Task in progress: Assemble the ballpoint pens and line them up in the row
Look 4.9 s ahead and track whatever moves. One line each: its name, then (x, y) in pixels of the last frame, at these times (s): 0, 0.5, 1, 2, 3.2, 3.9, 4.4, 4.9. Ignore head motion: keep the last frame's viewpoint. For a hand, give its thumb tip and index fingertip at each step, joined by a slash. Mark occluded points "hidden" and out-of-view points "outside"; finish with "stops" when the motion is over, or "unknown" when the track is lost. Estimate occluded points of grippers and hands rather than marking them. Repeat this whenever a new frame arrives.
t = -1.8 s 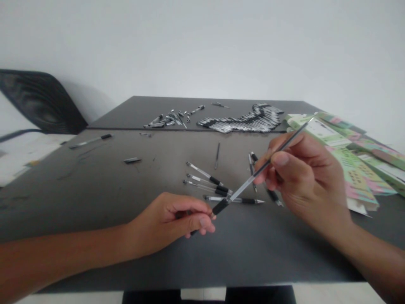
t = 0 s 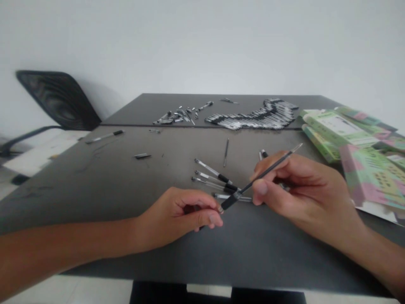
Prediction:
clear pen with black grip: (222, 209) (225, 208) (237, 232) (214, 201) (213, 201) (209, 196) (208, 194) (206, 190)
thin ink refill: (267, 171) (291, 197) stops
clear and black pen cap: (142, 155) (142, 155) (142, 155) (210, 128) (218, 162) (214, 166) (212, 167) (213, 159)
left hand: (220, 217)/(221, 222) (221, 220)/(224, 223) (223, 260)/(233, 236) (209, 214)/(215, 219) (213, 208)/(214, 217) (208, 199)/(209, 215) (208, 198)/(207, 214) (206, 191)/(210, 207)
right hand: (247, 184)/(261, 199) (301, 128)/(281, 133) (163, 156)/(160, 150) (206, 120)/(202, 112) (222, 158)/(212, 143) (220, 167)/(206, 154) (217, 168)/(205, 157) (220, 157)/(207, 141)

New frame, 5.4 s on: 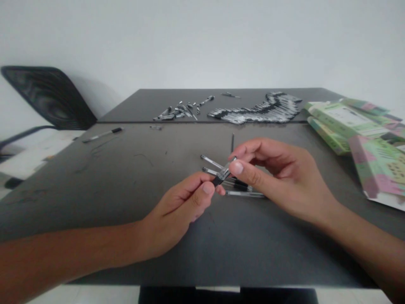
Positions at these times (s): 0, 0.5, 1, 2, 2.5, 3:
clear pen with black grip: (215, 183) (226, 193) (227, 194) (214, 188) (205, 179) (206, 180)
clear and black pen cap: (227, 170) (234, 187) (236, 188) (235, 165) (283, 118) (287, 145)
left hand: (212, 183)/(222, 196) (222, 193)/(224, 213) (223, 194)/(222, 216) (209, 186)/(217, 209) (199, 178)/(209, 198) (202, 179)/(211, 198)
right hand: (228, 168)/(230, 164) (226, 168)/(254, 196) (229, 167)/(260, 192) (228, 149)/(238, 180) (275, 121)/(275, 120) (294, 147)/(288, 145)

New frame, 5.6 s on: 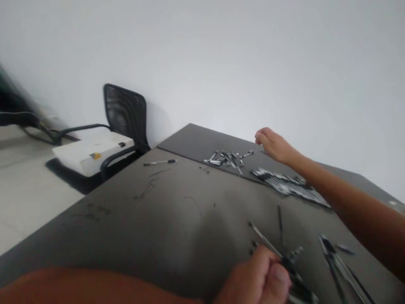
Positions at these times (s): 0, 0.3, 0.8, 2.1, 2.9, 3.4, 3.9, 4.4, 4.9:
clear pen with black grip: hidden (288, 271) (296, 286) (305, 303) (303, 299) (301, 291) (304, 295) (304, 293) (310, 298)
silver cone pen tip: hidden (319, 213) (310, 245) (315, 275) (316, 287) (311, 275) (314, 278) (326, 287) (330, 290)
right hand: (256, 136)/(253, 142) (327, 215)/(311, 213) (317, 245)/(302, 239) (327, 275)/(292, 257) (320, 286)/(299, 277) outside/(302, 267) (337, 295)/(299, 265) (324, 300)/(301, 277) outside/(305, 287)

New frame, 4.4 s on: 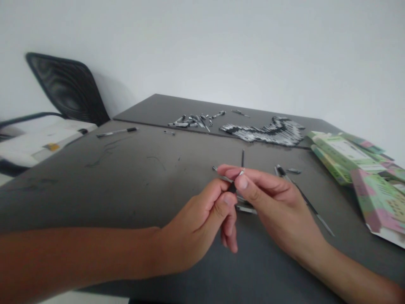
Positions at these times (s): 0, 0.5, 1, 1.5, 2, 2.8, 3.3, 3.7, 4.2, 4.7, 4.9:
clear pen with black grip: (232, 189) (237, 191) (231, 188) (229, 189) (230, 188) (225, 183) (213, 168) (214, 139) (232, 148) (238, 154) (242, 157)
silver cone pen tip: (241, 174) (248, 178) (241, 175) (242, 176) (240, 175) (230, 170) (215, 153) (218, 124) (235, 135) (244, 143) (252, 146)
left hand: (238, 193)/(235, 214) (238, 194)/(238, 215) (235, 193)/(233, 212) (232, 192)/(227, 214) (233, 192)/(227, 212) (229, 185)/(228, 205) (222, 169)/(214, 180) (226, 132)/(215, 147) (240, 146)/(231, 157) (240, 155)/(241, 166) (247, 159)/(245, 168)
right hand: (237, 182)/(226, 175) (232, 188)/(227, 181) (236, 179)/(226, 173) (239, 183)/(225, 173) (238, 186)/(225, 172) (274, 150)/(265, 140) (292, 145)/(298, 133) (304, 138)/(297, 137) (305, 141)/(297, 140) (298, 146)/(290, 143) (291, 148)/(287, 150)

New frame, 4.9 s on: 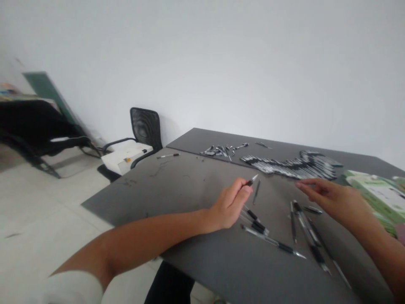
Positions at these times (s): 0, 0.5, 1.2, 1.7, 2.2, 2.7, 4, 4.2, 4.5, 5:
clear pen with black grip: (247, 185) (248, 185) (244, 181) (258, 196) (254, 199) (257, 203) (269, 220) (268, 220) (269, 221) (261, 202)
clear and black pen cap: (313, 209) (313, 209) (312, 208) (300, 186) (282, 194) (278, 200) (286, 223) (285, 223) (285, 224) (272, 193)
silver cone pen tip: (255, 178) (255, 178) (248, 174) (268, 193) (269, 196) hidden hidden hidden hidden hidden
left hand: (249, 187)/(251, 194) (249, 188)/(249, 191) (247, 182)/(245, 190) (259, 198)/(262, 200) (261, 200)/(264, 203) (263, 205)/(265, 208) (275, 226)/(266, 224) (273, 226)/(264, 225) (272, 228)/(264, 226) (264, 204)/(264, 215)
right hand: (300, 185)/(300, 187) (303, 184)/(315, 193) (314, 209)/(313, 211) (301, 191)/(296, 187) (288, 195)/(279, 190) (286, 202)/(275, 196) (308, 184)/(264, 165) (300, 184)/(264, 167) (297, 183)/(260, 167) (290, 189)/(265, 174)

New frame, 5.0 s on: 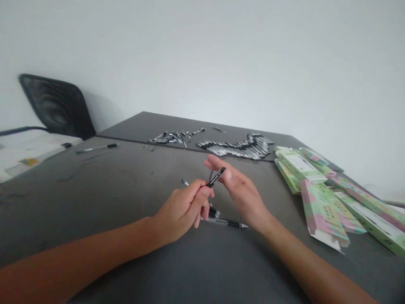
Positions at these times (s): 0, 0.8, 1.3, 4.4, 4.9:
clear pen with black grip: (209, 187) (281, 148) (275, 146) hidden hidden
clear and black pen cap: (219, 175) (290, 121) (271, 129) hidden hidden
left hand: (210, 188)/(212, 199) (202, 181)/(213, 190) (198, 185)/(209, 192) (171, 155)/(181, 175) (170, 148)/(180, 167)
right hand: (232, 168)/(210, 156) (287, 132)/(274, 137) (275, 141)/(269, 136) (279, 129)/(280, 127) (273, 133)/(275, 122)

